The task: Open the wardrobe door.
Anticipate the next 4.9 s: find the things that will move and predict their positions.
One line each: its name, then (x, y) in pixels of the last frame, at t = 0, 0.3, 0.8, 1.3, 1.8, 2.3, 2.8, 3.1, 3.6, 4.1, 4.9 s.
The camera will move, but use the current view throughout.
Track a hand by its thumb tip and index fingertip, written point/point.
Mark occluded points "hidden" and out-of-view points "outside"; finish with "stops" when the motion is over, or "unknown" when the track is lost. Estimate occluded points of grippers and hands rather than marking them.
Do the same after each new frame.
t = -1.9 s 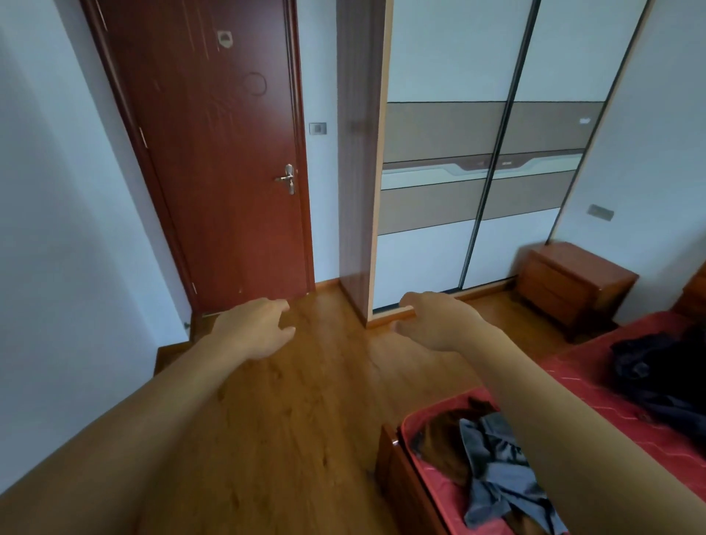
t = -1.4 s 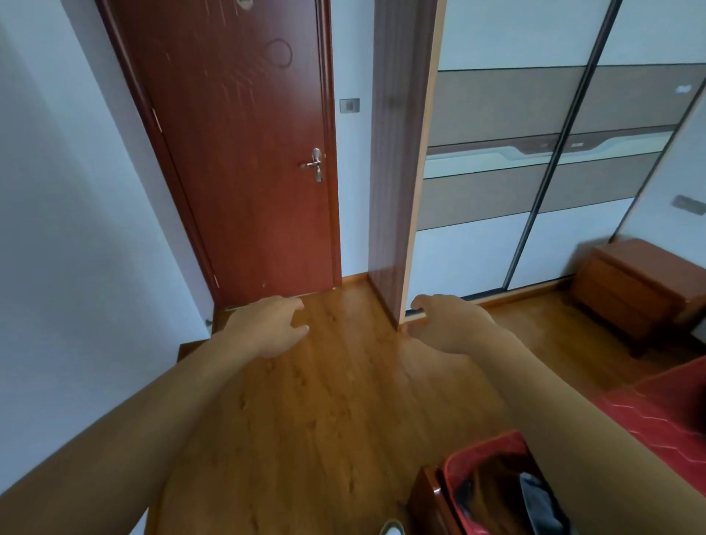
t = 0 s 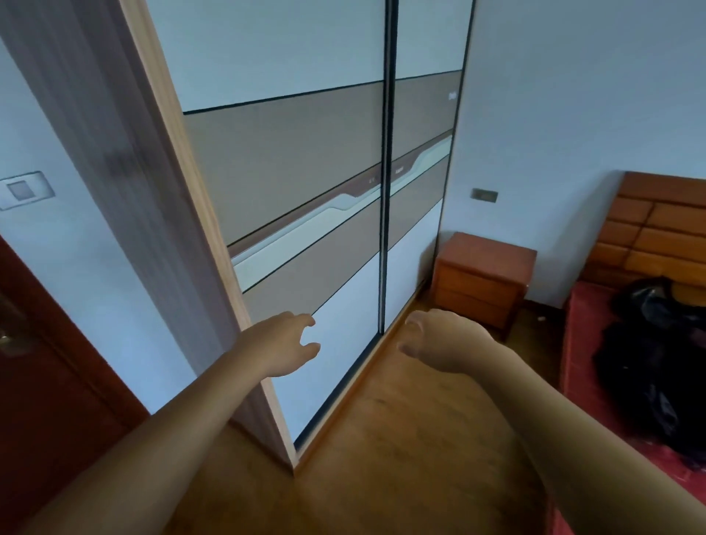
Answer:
white and beige sliding wardrobe door: (309, 182) (309, 182) (309, 182) (309, 182) (301, 139) (307, 140) (330, 132) (346, 125) (363, 122) (373, 120) (372, 117)
left hand: (319, 341)/(312, 317) (338, 285)/(329, 266) (332, 227)/(315, 216) (291, 193)/(271, 186) (241, 172)/(209, 134) (247, 171)/(210, 136) (298, 164)/(273, 130) (328, 150)/(307, 117) (358, 140)/(341, 113) (377, 132)/(361, 112) (368, 141)/(365, 142)
right hand: (395, 341)/(404, 323) (402, 278)/(408, 266) (382, 210)/(379, 200) (337, 178)/(330, 166) (293, 155)/(276, 102) (303, 154)/(290, 104) (337, 138)/(334, 99) (363, 130)/(357, 114) (394, 128)/(392, 123) (417, 127)/(413, 118) (411, 139)/(412, 135)

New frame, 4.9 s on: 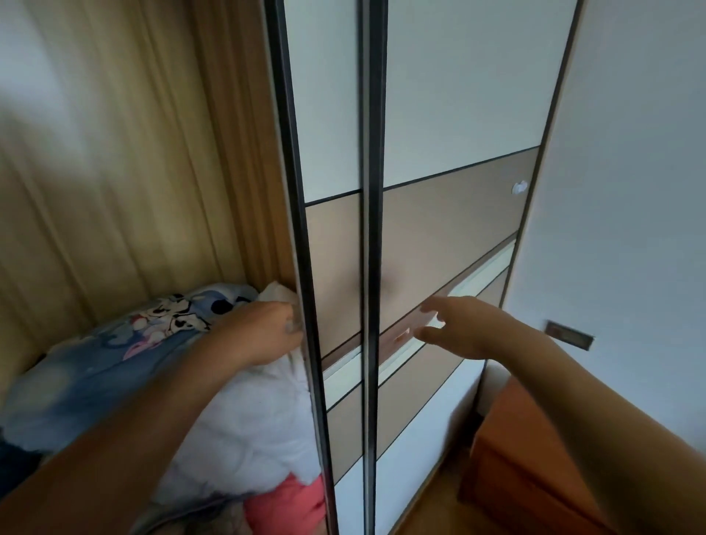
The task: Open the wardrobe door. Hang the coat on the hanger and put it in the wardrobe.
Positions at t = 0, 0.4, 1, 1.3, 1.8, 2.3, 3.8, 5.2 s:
left hand: (302, 328)/(288, 338) (379, 383)/(374, 362) outside outside outside outside unknown
right hand: (413, 328)/(422, 306) (503, 413)/(518, 397) outside unknown

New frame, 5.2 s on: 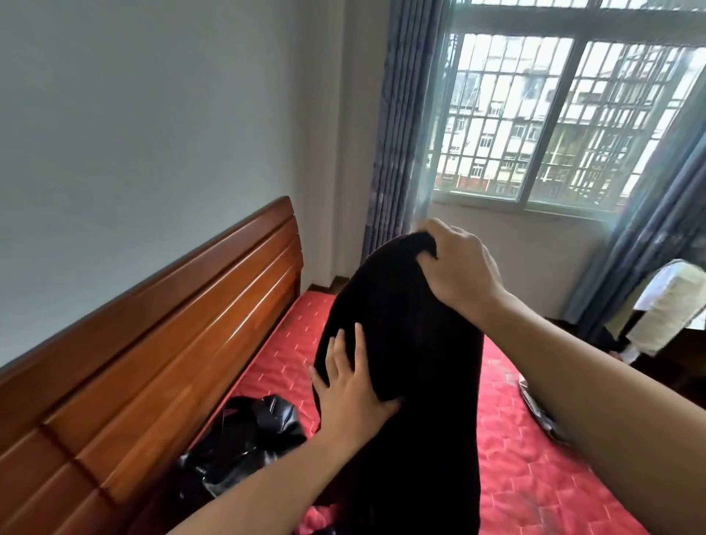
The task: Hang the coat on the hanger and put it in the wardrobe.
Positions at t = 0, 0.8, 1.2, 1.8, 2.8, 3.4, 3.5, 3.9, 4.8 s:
maroon coat with black lining: (408, 392) (442, 388) (437, 418) (437, 390) outside hidden hidden hidden hidden
left hand: (400, 396)/(354, 325) (383, 342)/(377, 289) (323, 311)/(335, 304) (337, 272)/(346, 277) outside unknown
right hand: (422, 249)/(418, 237) (510, 232)/(498, 235) (510, 316)/(513, 288) (557, 301)/(539, 285) outside unknown

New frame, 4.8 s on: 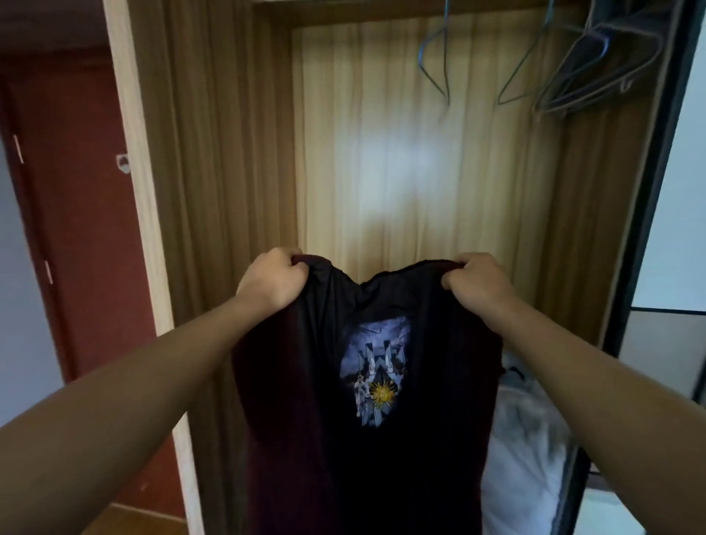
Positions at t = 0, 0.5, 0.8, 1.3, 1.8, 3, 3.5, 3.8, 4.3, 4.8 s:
maroon coat with black lining: (370, 403) (400, 229) (395, 262) (393, 343) (386, 289) (386, 289) (386, 289) (386, 289) (386, 289) (406, 312)
blue wire hanger: (435, 57) (435, 57) (435, 57) (435, 57) (435, 57) (429, 31) (420, 86) (391, 197) (380, 286) (395, 302)
left hand: (298, 265)/(315, 264) (329, 159)/(339, 166) (347, 233)/(352, 238) (363, 328)/(364, 332) (372, 281)/(372, 275) (362, 135)/(374, 127) (379, 124)/(383, 114) (391, 168)/(392, 179) (386, 258)/(383, 265) (403, 281)/(398, 292)
right hand: (449, 284)/(442, 280) (471, 159)/(470, 166) (463, 226)/(461, 229) (458, 340)/(464, 344) (438, 281)/(455, 276) outside (484, 1)/(463, 22) (476, 134)/(457, 149) (456, 277)/(463, 301) (447, 284)/(452, 289)

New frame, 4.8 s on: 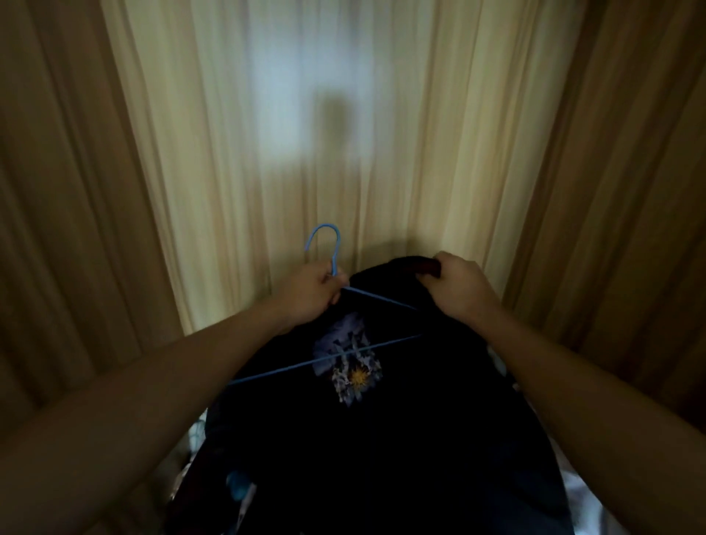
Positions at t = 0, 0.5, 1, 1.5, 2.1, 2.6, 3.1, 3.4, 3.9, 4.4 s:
maroon coat with black lining: (381, 419) (374, 434) (351, 444) (325, 433) (327, 317) outside outside outside outside outside
blue wire hanger: (334, 314) (330, 323) (338, 319) (335, 278) (395, 120) outside outside outside outside outside
left hand: (345, 273)/(339, 295) (341, 279)/(333, 294) (273, 337)/(250, 311) (306, 266)/(304, 270) (337, 167)/(316, 151) outside outside outside outside outside
right hand: (418, 274)/(426, 281) (369, 323)/(380, 286) (378, 316)/(390, 283) (367, 285)/(387, 251) (433, 142)/(471, 99) outside outside outside outside outside

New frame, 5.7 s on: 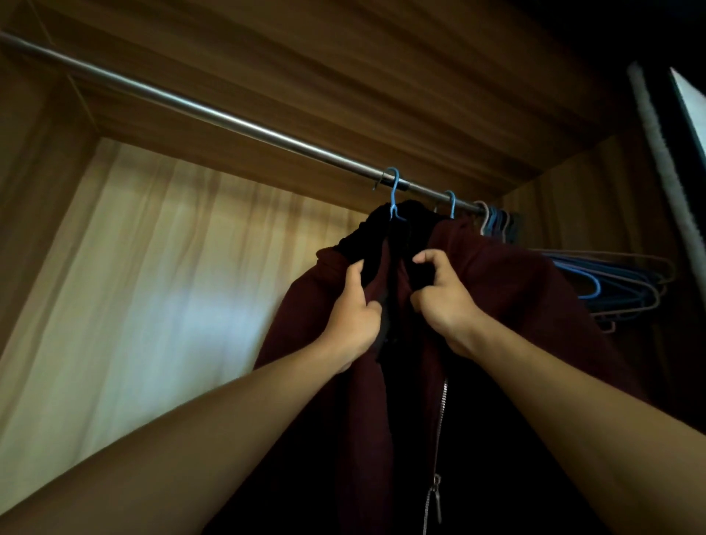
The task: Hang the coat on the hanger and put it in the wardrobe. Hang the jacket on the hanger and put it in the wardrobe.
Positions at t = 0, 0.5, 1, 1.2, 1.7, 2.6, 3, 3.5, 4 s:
maroon coat with black lining: (419, 386) (406, 404) (410, 470) (410, 470) (410, 470) hidden hidden hidden hidden
left hand: (373, 303)/(367, 256) (365, 305)/(342, 262) (372, 305)/(367, 314) (422, 362)/(412, 367) outside unknown
right hand: (419, 305)/(411, 268) (389, 307)/(403, 265) (430, 303)/(459, 296) (490, 372)/(523, 384) unknown

